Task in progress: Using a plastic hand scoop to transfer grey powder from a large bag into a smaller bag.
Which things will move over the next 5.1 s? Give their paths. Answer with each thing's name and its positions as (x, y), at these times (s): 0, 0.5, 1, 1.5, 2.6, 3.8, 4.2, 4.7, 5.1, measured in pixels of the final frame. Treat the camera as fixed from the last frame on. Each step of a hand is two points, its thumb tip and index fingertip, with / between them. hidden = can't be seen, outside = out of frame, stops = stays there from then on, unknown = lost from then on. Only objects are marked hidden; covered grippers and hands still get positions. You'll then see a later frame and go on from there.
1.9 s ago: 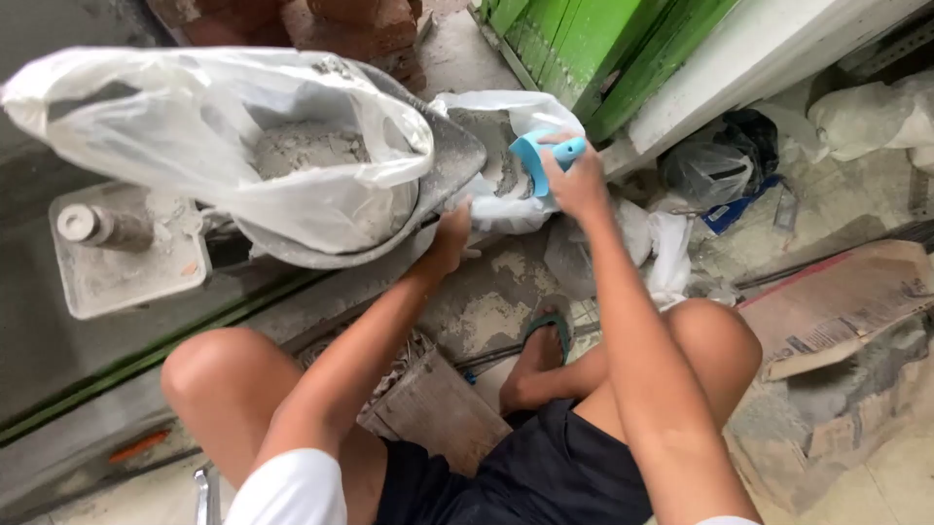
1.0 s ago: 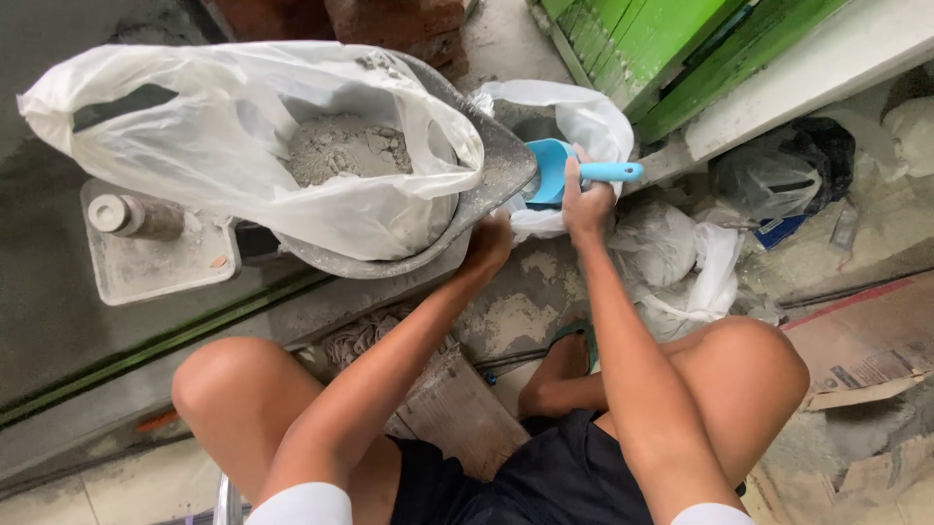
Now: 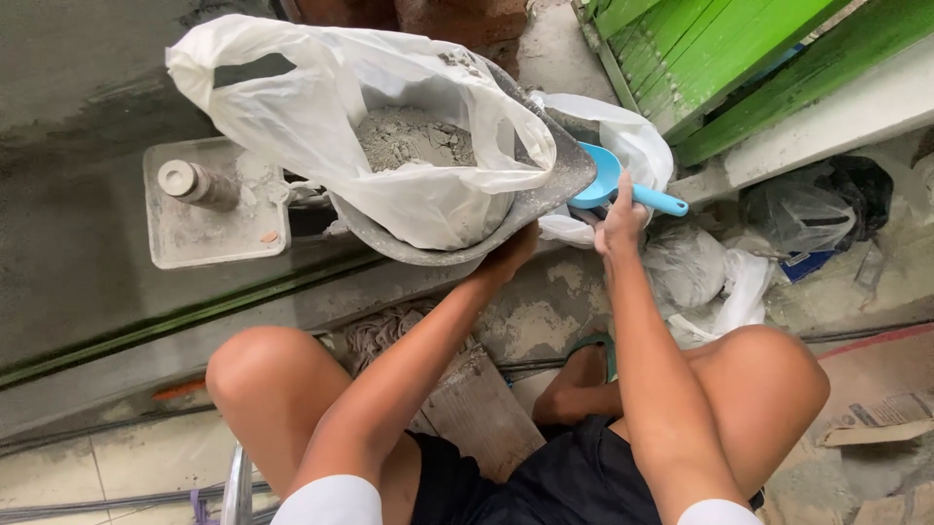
blue plastic hand scoop: (604, 181) (663, 170) (766, 85) (628, 110) (483, 168) (714, 92) (756, 140) (636, 186) (602, 194)
white plastic bag with loop handles: (391, 143) (391, 143) (391, 143) (391, 143) (392, 178) (417, 140) (385, 165) (396, 163) (396, 163)
left hand: (532, 205)/(530, 216) (558, 221)/(532, 220) (594, 327)/(603, 281) (263, 148)/(220, 98) (254, 159)/(301, 182) (535, 175)/(533, 181) (525, 180)/(486, 146) (636, 328)/(620, 307) (585, 227)/(543, 231)
right hand: (625, 176)/(617, 191) (711, 177)/(688, 183) (882, 110)/(822, 103) (721, 114)/(676, 107) (485, 177)/(489, 114) (794, 116)/(820, 61) (832, 158)/(848, 117) (649, 188)/(660, 165) (591, 220)/(585, 200)

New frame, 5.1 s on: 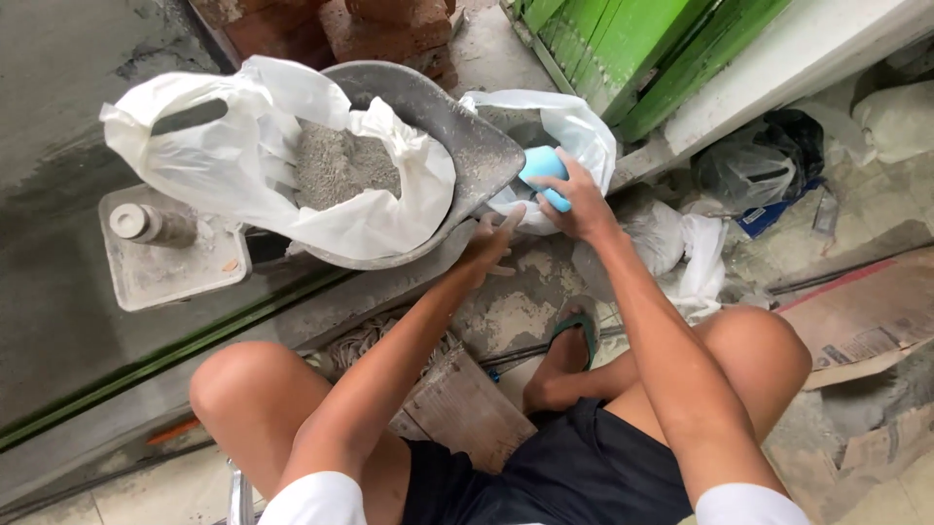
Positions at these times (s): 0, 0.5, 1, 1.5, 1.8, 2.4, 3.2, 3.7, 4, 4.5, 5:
blue plastic hand scoop: (546, 172) (535, 135) (532, 152) (537, 172) (536, 155) (551, 159) (643, 49) (510, 71) (471, 116) (461, 99) (549, 45)
white plastic bag with loop handles: (306, 163) (306, 163) (306, 163) (306, 163) (306, 163) (306, 163) (306, 163) (306, 163) (296, 203) (266, 231) (327, 174)
left hand: (528, 203)/(496, 215) (500, 231)/(498, 234) (500, 218)/(487, 224) (492, 214)/(491, 222) (495, 215)/(496, 225) (495, 217)/(487, 222) (519, 293)/(533, 273) (187, 136)/(203, 167) (179, 159)/(224, 157) (160, 191)/(165, 184) (433, 173)/(418, 119)
right hand: (540, 198)/(532, 180) (535, 162)/(524, 137) (531, 161)/(520, 144) (524, 183)/(522, 162) (542, 148)/(538, 137) (578, 156)/(573, 155) (740, 56)/(713, 38) (612, 62)/(573, 39) (545, 101)/(517, 71) (526, 95)/(509, 67) (658, 61)/(628, 34)

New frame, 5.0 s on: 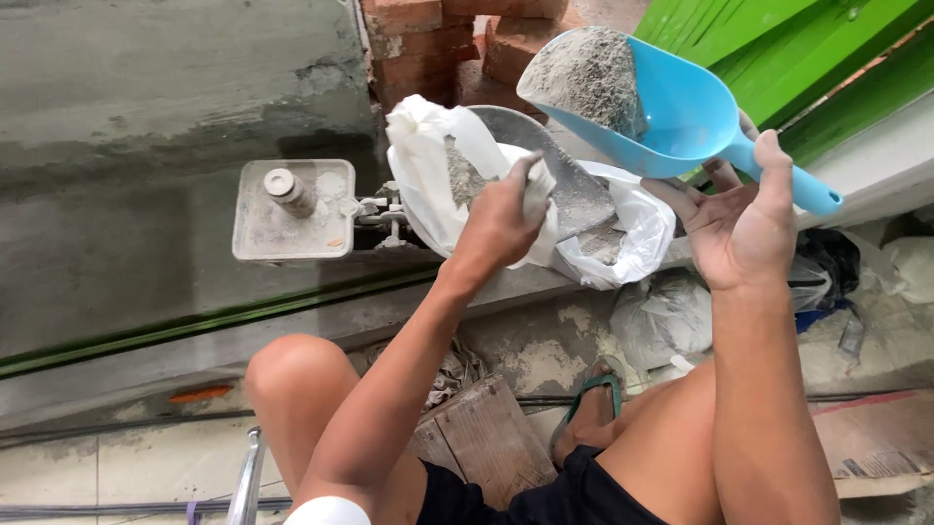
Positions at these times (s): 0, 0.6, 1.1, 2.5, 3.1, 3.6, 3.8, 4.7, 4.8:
blue plastic hand scoop: (674, 117) (713, 150) (581, 200) (506, 181) (512, 184) (577, 151) (672, 112) (619, 233) (616, 229)
white plastic bag with loop handles: (460, 178) (498, 190) (456, 187) (475, 196) (466, 198) (459, 177) (484, 171) stops
left hand: (547, 195)/(541, 153) (499, 130)/(507, 87) (409, 136)/(417, 161) (413, 125)/(425, 142) (426, 124)/(439, 103) (369, 101)/(373, 88) (525, 166)/(527, 144) (647, 308)/(640, 286) (611, 296)/(573, 295)
right hand: (766, 140)/(734, 121) (814, 180)/(768, 157) (653, 206)/(621, 184) (527, 205)/(525, 171) (530, 206)/(525, 172) (627, 177)/(625, 142) (790, 160)/(772, 115) (620, 234)/(629, 215) (625, 224)/(635, 208)

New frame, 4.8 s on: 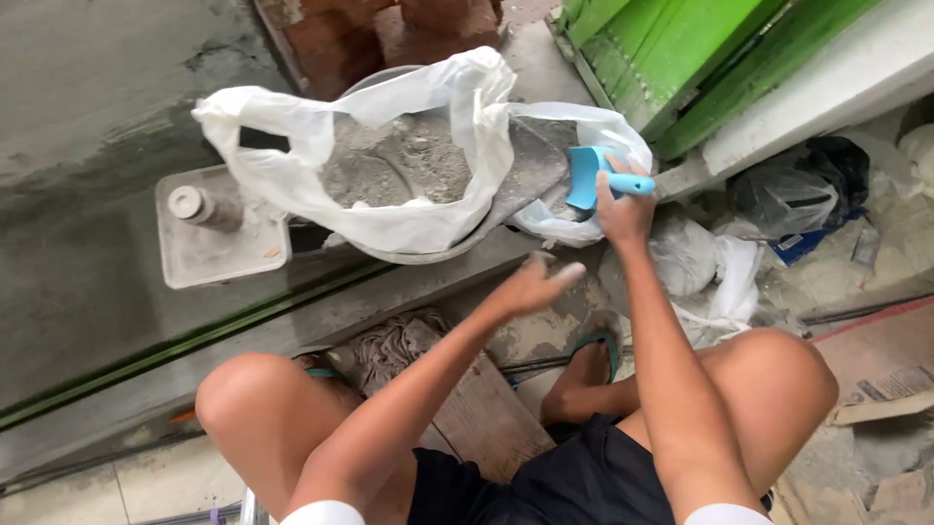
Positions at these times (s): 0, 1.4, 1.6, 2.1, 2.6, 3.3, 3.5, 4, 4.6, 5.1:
blue plastic hand scoop: (591, 176) hidden (588, 161) (578, 153) (576, 176) (640, 162) (681, 144) (691, 27) (507, 134) (431, 168)
white plastic bag with loop handles: (387, 157) (387, 157) (387, 157) (387, 157) (387, 157) (387, 157) (387, 157) (387, 157) (371, 197) (378, 196)
left hand: (585, 262)/(550, 259) (536, 220)/(535, 240) (541, 223)/(538, 238) (544, 225)/(546, 240) (540, 223)/(538, 237) (544, 221)/(530, 223) (595, 290)/(575, 252) (278, 120)/(189, 18) (282, 167)/(283, 107) (287, 179)/(281, 109)
right hand: (600, 170)/(610, 149) (541, 174)/(549, 141) (555, 161)/(559, 138) (583, 151)/(583, 140) (579, 166)/(577, 158) (689, 169)/(676, 162) (754, 157)/(736, 150) (819, 55)/(772, 32) (569, 112)/(552, 100) (462, 175)/(468, 132)

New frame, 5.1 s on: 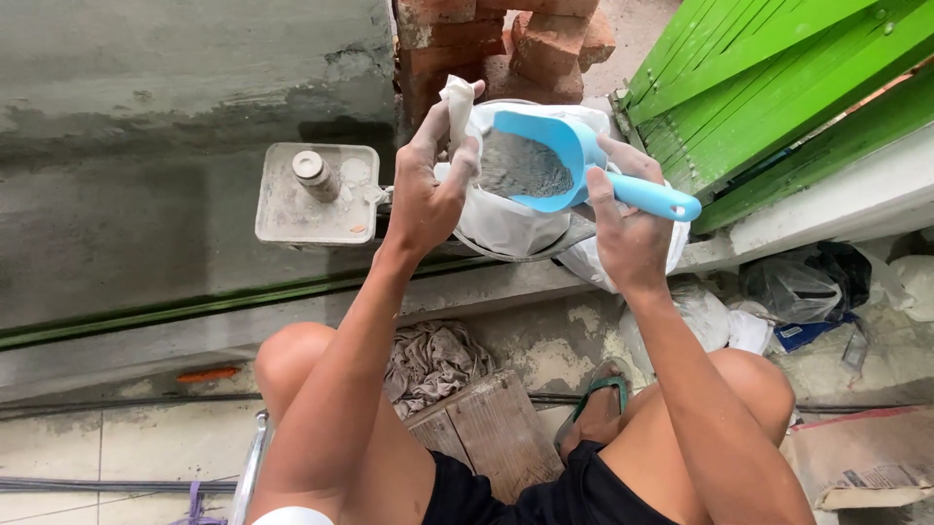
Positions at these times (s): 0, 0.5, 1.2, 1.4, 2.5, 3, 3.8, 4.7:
blue plastic hand scoop: (566, 163) (551, 156) (757, 126) (744, 176) (614, 191) (619, 199) (621, 216) (750, 178)
white plastic bag with loop handles: (511, 178) (504, 176) (500, 155) stops
left hand: (469, 140)/(483, 88) (463, 131)/(466, 76) (394, 135)/(428, 127) (388, 166)/(409, 180) (578, 261)/(564, 276) (578, 260)/(566, 275) (584, 254)/(573, 269) (618, 291)/(609, 280)
right hand: (597, 172)/(600, 144) (563, 210)/(569, 165) (836, 172)/(825, 145) (805, 183)/(797, 169) (611, 207)/(604, 197) (610, 208)/(607, 195) (639, 207)/(630, 207) (829, 193)/(788, 185)

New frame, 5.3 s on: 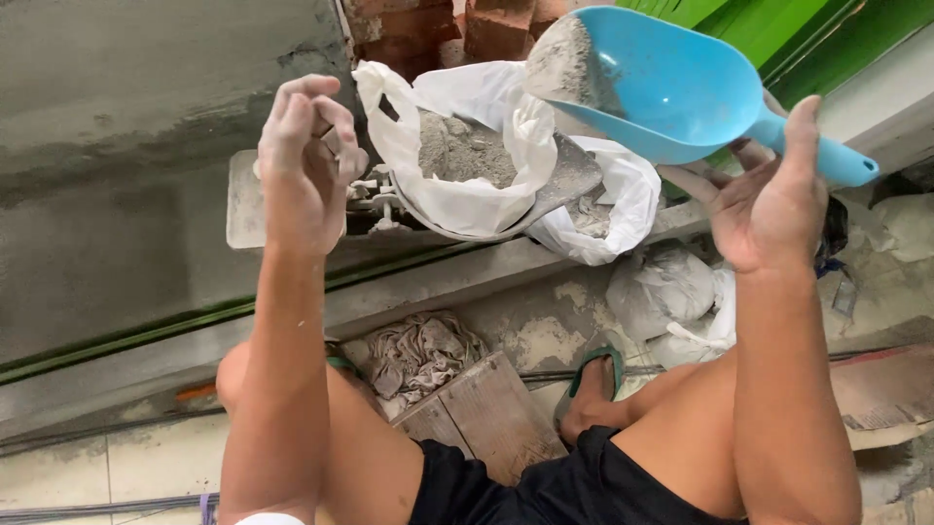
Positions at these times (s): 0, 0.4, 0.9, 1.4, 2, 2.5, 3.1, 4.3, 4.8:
blue plastic hand scoop: (686, 90) (559, 101) (520, 114) (699, 89) (605, 187) (575, 184) (589, 179) (618, 194) (687, 153)
left hand: (304, 97)/(335, 92) (398, 135)/(403, 131) (376, 141)/(384, 143) (456, 256)/(451, 273) (585, 235)/(554, 261) (565, 218)/(557, 237) (554, 223)/(544, 240) (556, 219)/(543, 233) (571, 218)/(553, 229)
right hand: (809, 108)/(749, 94) (641, 64)/(612, 67) (541, 151)/(535, 98) (746, 85)/(763, 68) (601, 209)/(594, 194) (574, 217)/(565, 200) (592, 209)/(585, 198) (656, 183)/(640, 186) (756, 151)/(723, 153)

